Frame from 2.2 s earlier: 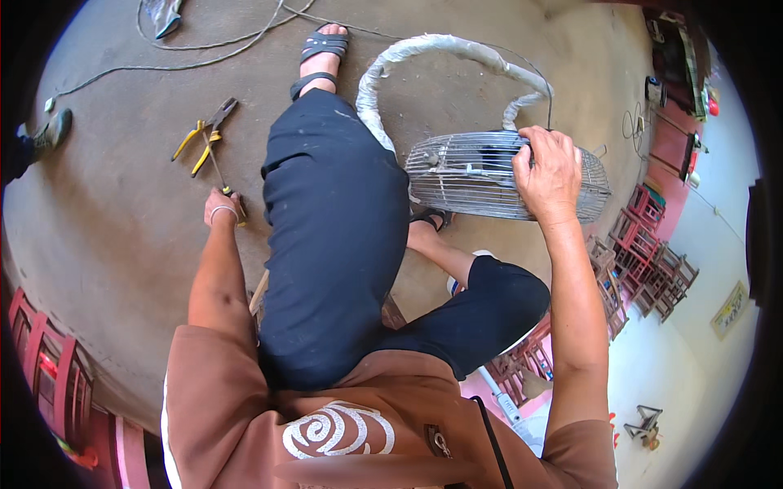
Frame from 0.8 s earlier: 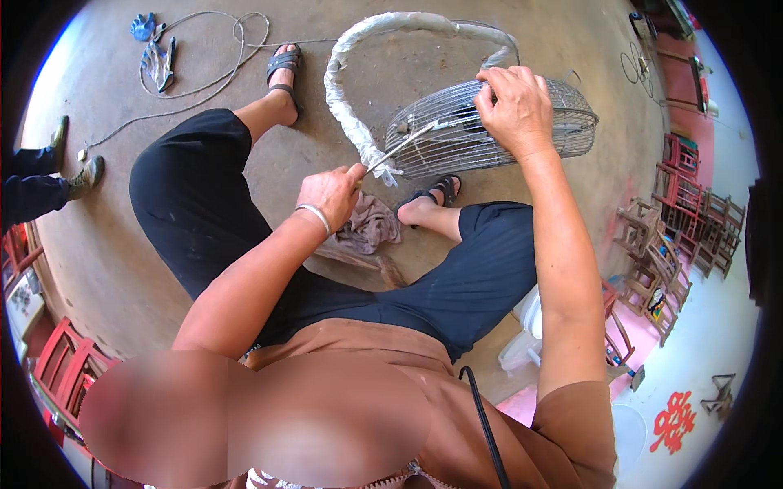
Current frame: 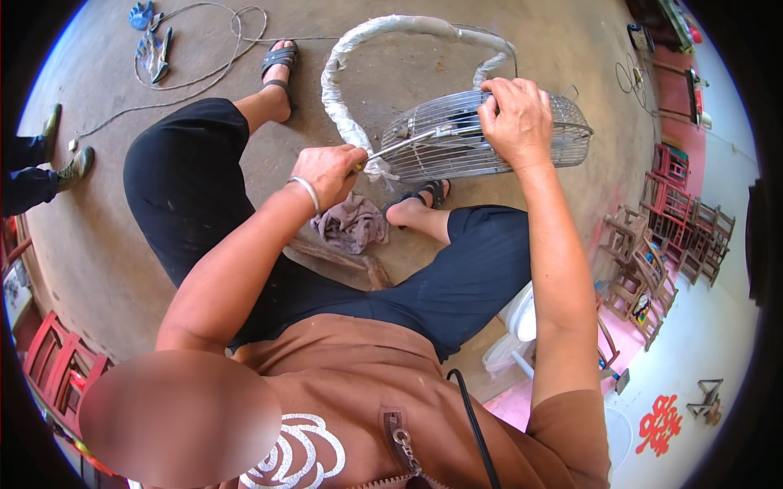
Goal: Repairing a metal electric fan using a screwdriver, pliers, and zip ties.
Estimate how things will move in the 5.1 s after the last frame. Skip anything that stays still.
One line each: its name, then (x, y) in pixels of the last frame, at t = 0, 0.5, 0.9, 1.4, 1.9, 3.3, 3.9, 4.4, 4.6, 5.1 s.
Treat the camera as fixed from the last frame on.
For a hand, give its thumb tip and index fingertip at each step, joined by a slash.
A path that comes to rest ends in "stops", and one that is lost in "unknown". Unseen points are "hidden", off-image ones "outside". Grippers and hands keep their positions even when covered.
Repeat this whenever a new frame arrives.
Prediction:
yellow and black screwdriver: (377, 155) (377, 150) (374, 147) (393, 137) (397, 136) (386, 146) (382, 143) (377, 139) (379, 151) (386, 172)
metal electric fan with wrapped stand: (471, 126) (470, 124) (459, 117) (459, 119) (457, 118) (461, 116) (452, 112) stops
left hand: (351, 174)/(357, 165) (357, 172)/(355, 163) (356, 166)/(356, 156) (372, 154)/(376, 144) (372, 159)/(377, 149) (368, 166)/(370, 160) (360, 160)/(364, 152) (379, 171)/(373, 165) (396, 178)/(384, 175) (385, 191)/(374, 198)
right hand: (492, 99)/(491, 90) (487, 94)/(483, 85) (473, 89)/(471, 81) (481, 90)/(479, 83) (474, 90)/(472, 81) (482, 90)/(479, 80) (472, 84)/(470, 76) stops

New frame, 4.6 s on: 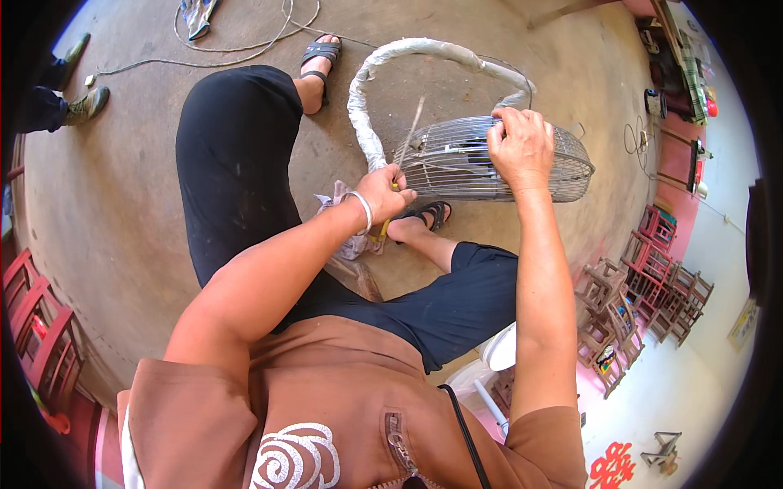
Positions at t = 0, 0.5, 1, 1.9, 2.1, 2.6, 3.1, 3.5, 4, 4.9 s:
yellow and black screwdriver: (400, 165) (403, 187) (425, 205) (441, 171) (442, 173) (468, 154) (519, 249) (446, 249) (438, 228) (451, 240)
metal electric fan with wrapped stand: (478, 148) (480, 150) (480, 152) (504, 169) (511, 172) (512, 164) (504, 161) (508, 164) (515, 164) (513, 159)
left hand: (410, 194)/(400, 188) (399, 204)/(385, 208) (418, 230)/(405, 229) (449, 195)/(441, 181) (449, 195)/(442, 182) (450, 196)/(450, 175) (458, 219)/(458, 186) (451, 196)/(451, 186) (447, 198)/(445, 192) (448, 199)/(447, 193)
right hand: (502, 126)/(502, 117) (500, 125)/(501, 119) (510, 128)/(509, 122) (547, 178)/(548, 162) (501, 196)/(508, 189) (454, 161)/(461, 177) (549, 250)/(524, 244) (465, 222)/(442, 236) (469, 211)/(444, 215) (472, 218)/(446, 226)

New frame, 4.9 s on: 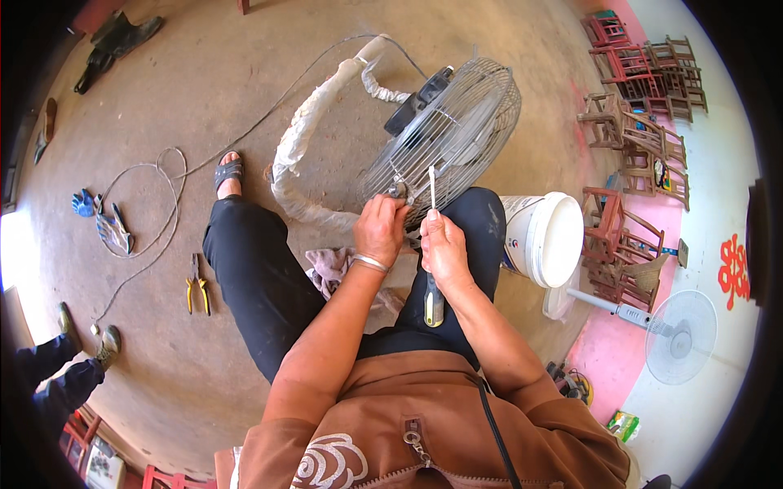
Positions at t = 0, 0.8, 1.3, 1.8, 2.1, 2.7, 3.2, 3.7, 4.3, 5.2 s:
yellow and black screwdriver: (434, 242) (396, 232) (386, 229) (391, 247) (415, 209) (433, 209) (445, 212) (431, 197) (429, 197) (415, 214)
metal electric fan with wrapped stand: (426, 127) (418, 118) (408, 122) (403, 130) (403, 130) (410, 133) (413, 135) (405, 130) (399, 128) (395, 115)
left hand: (406, 208)/(401, 206) (383, 203)/(352, 147) (379, 201)/(345, 149) (384, 211)/(340, 147) (384, 207)/(342, 146) (398, 208)/(349, 148) (400, 207)/(354, 145) (388, 207)/(342, 144) (393, 206)/(343, 150) (400, 197)/(351, 157)
right hand: (435, 210)/(422, 234) (389, 203)/(381, 227) (383, 205)/(373, 223) (385, 221)/(374, 244) (411, 203)/(409, 216) (422, 192)/(420, 219) (422, 190)/(436, 220) (410, 185)/(424, 201) (417, 190)/(423, 201) (404, 194)/(405, 207)

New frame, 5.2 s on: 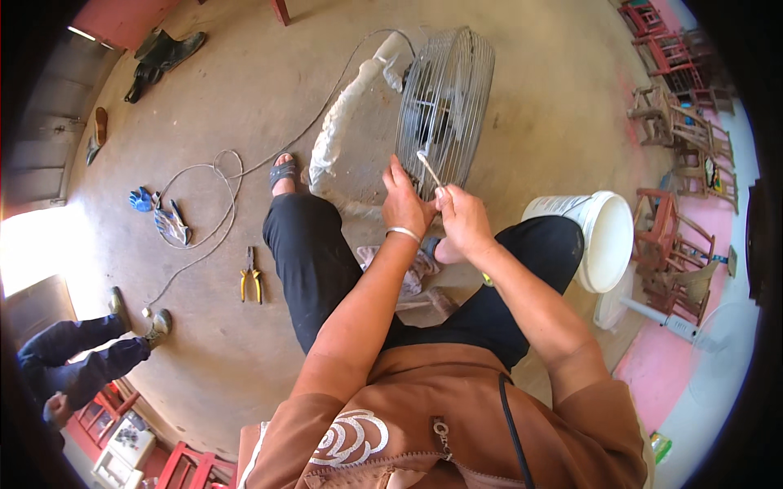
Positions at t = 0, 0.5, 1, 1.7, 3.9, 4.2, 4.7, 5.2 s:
yellow and black screwdriver: (450, 210) (471, 213) (457, 228) (454, 233) (458, 272) (478, 242) (467, 231) (467, 230)
metal electric fan with wrapped stand: (428, 115) (433, 114) (433, 115) (438, 117) (449, 114) (443, 114) stops
left hand: (438, 195)/(389, 157) (452, 196)/(396, 156) (448, 197)/(399, 157) (453, 198)/(410, 157) (473, 200)/(425, 153) (464, 195)/(418, 149) (469, 202)/(416, 152) (470, 202)/(414, 152)
right hand: (439, 191)/(442, 204) (453, 191)/(456, 201) (452, 196)/(445, 217) (453, 197)/(445, 217) (463, 280)/(447, 295) (472, 253)/(469, 261) (465, 237)/(459, 249) (469, 234)/(461, 248)

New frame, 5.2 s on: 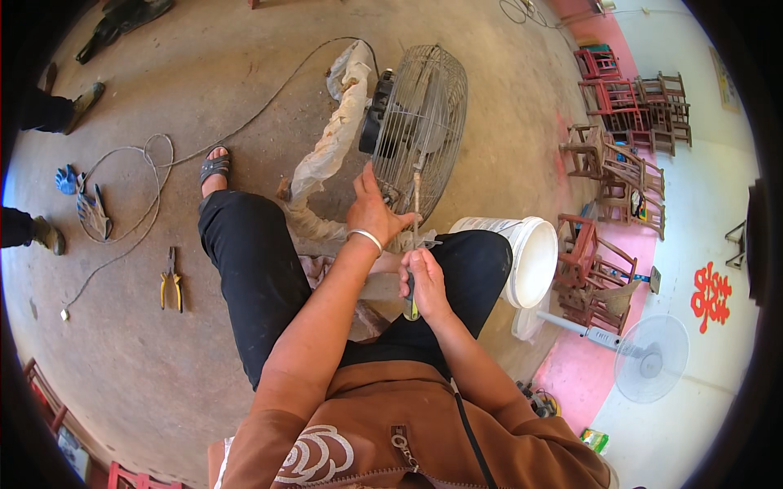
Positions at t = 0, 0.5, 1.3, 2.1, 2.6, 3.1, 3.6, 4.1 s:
yellow and black screwdriver: (415, 248) (412, 244) (414, 239) (446, 230) (434, 219) (447, 216) (431, 211) (420, 238)
right hand: (417, 252)/(406, 265) (412, 242)/(401, 262) (415, 239)/(403, 259) (444, 227)/(440, 250) (428, 218)/(430, 232) (443, 216)/(446, 230) (432, 213)/(427, 237) (419, 241)/(417, 258)

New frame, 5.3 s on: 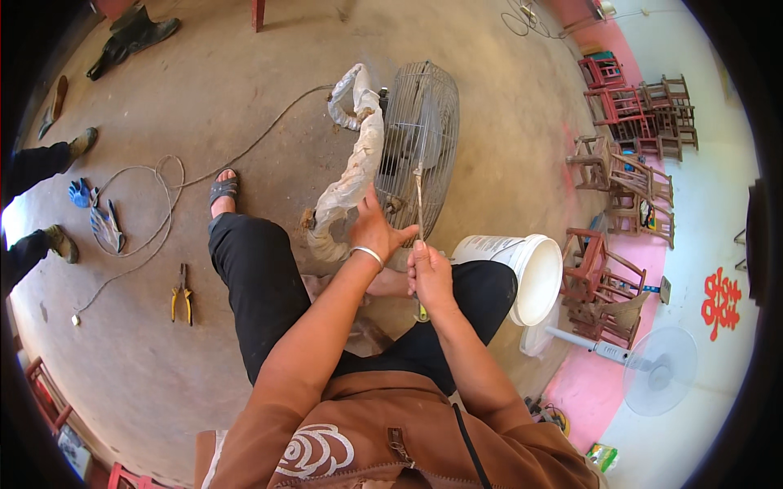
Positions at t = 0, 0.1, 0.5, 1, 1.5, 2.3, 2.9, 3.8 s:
yellow and black screwdriver: (421, 246) (431, 247) (436, 237) (439, 237) (441, 236) (427, 198) (435, 203) (417, 265)
left hand: (415, 231)/(366, 184) (417, 230)/(368, 183) (419, 234)/(372, 188) (412, 242)/(368, 194) (413, 244)/(367, 195) (422, 247)/(373, 200) (420, 247)/(371, 199) (412, 245)/(362, 195)
right hand: (420, 241)/(410, 265) (430, 241)/(423, 265) (435, 236)/(430, 261) (441, 236)/(437, 264) (442, 236)/(444, 262) (420, 198)/(447, 188) (433, 219)/(458, 205) (413, 282)/(414, 291)

